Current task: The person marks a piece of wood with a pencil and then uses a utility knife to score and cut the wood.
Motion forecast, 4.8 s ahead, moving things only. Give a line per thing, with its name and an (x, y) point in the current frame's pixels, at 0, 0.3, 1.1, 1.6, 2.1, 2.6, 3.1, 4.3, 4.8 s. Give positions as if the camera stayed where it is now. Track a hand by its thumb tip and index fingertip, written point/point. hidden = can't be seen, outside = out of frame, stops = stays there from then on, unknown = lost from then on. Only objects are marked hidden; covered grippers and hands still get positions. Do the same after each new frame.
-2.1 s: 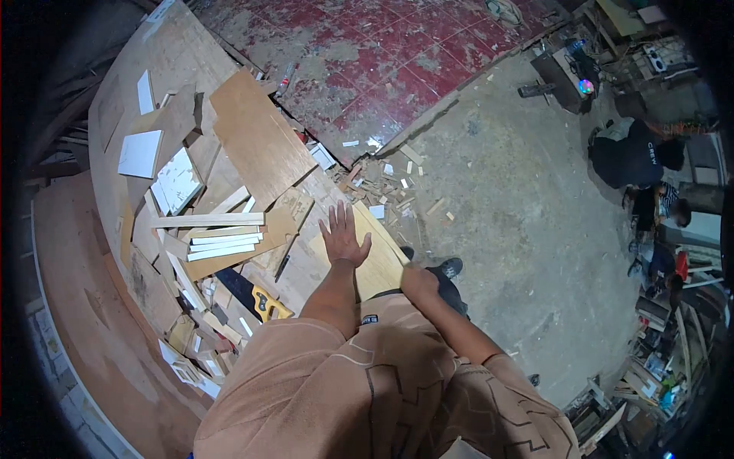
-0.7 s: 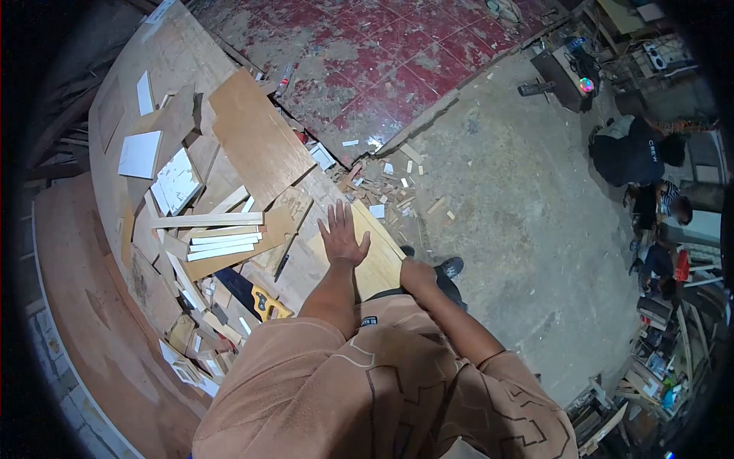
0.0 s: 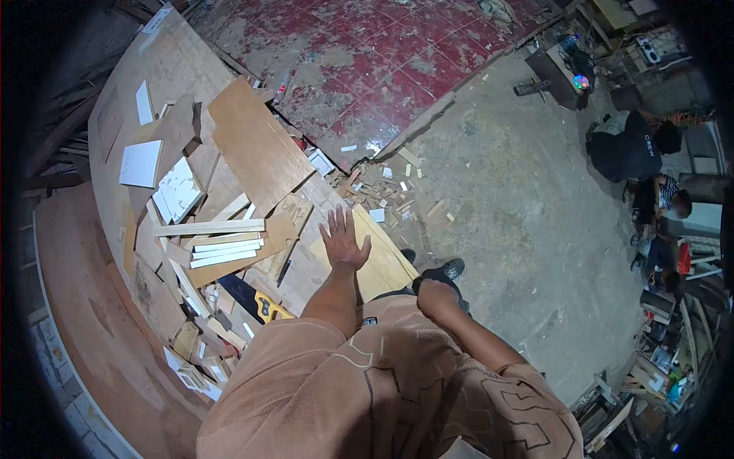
thin long-bladed knife: (411, 277) (407, 271) (418, 287) (416, 286) (416, 283) (419, 286) (413, 282) (397, 259) (398, 259)
right hand: (425, 291)/(425, 292) (419, 284)/(420, 282) (431, 304)/(432, 303) (431, 306)/(432, 305) (432, 305)/(431, 302) (435, 309)/(434, 306) (427, 308)/(427, 301) (404, 276)/(404, 276) (405, 275)/(406, 274)

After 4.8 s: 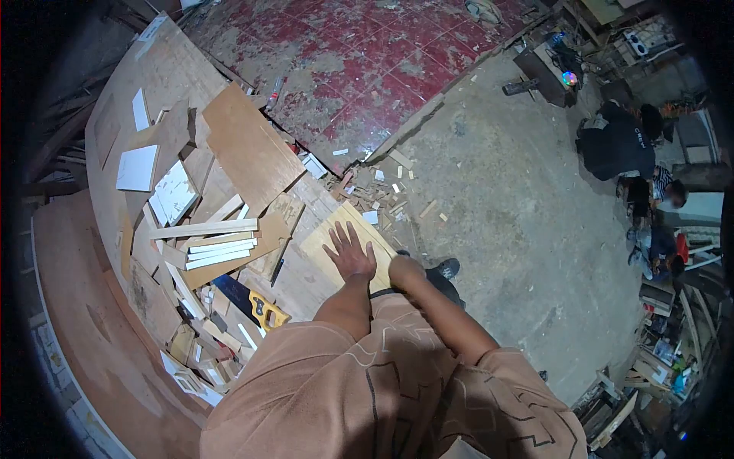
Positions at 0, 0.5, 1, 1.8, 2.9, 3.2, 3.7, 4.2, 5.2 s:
right hand: (396, 271)/(398, 270) (395, 271)/(395, 269) (399, 276)/(399, 274) (404, 272)/(404, 269) (407, 290)/(409, 275) (405, 280)/(407, 280) (399, 271)/(401, 271) (403, 271)/(406, 273) (405, 275)/(406, 277)

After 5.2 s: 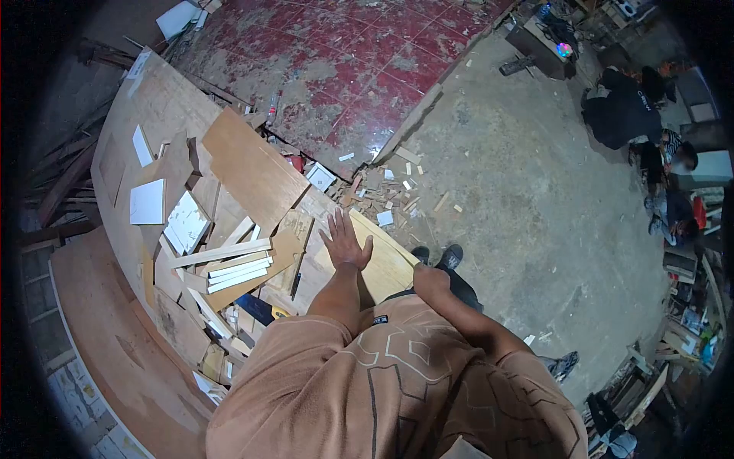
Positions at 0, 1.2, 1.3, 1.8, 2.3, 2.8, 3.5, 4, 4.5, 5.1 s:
thin long-bladed knife: (409, 263) (424, 281) (418, 274) (416, 272) (416, 272) (426, 274) stops
right hand: (421, 276)/(422, 277) (439, 299)/(441, 296) (432, 292)/(434, 290) (430, 289)/(432, 289) (430, 285)/(431, 287) (446, 293)/(447, 287) (434, 283)/(436, 283) (436, 285)/(436, 285) (440, 282)/(443, 282) (440, 284)/(443, 285)

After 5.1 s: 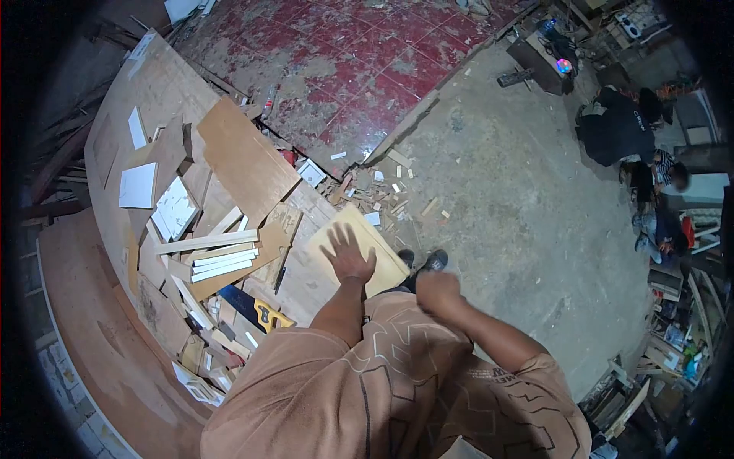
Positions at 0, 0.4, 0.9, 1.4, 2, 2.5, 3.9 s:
right hand: (424, 286)/(428, 286) (408, 286)/(412, 288) (414, 283)/(416, 283) (425, 287)/(425, 289) (413, 280)/(416, 280) (411, 279)/(412, 281) (425, 287)/(426, 289)

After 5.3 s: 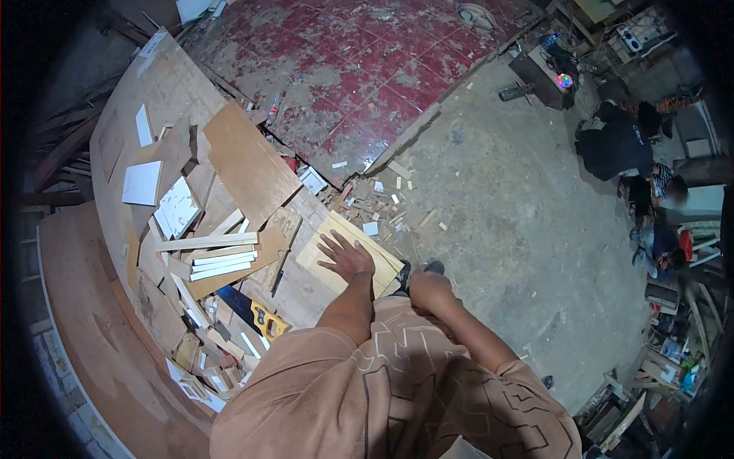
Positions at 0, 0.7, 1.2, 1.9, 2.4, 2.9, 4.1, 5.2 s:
light yellow plywood panel: hidden (350, 261) (346, 243) (336, 239) (334, 248) (341, 248) (355, 267) hidden
thin long-bladed knife: (405, 273) (412, 279) (408, 269) (398, 264) (401, 267) (409, 270) (393, 282) (390, 263)
right hand: (419, 287)/(420, 282) (426, 297)/(426, 289) (428, 297)/(426, 287) (419, 295)/(418, 283) (422, 298)/(423, 286) (423, 292)/(427, 285) (414, 295)/(416, 292) (405, 280)/(408, 280)

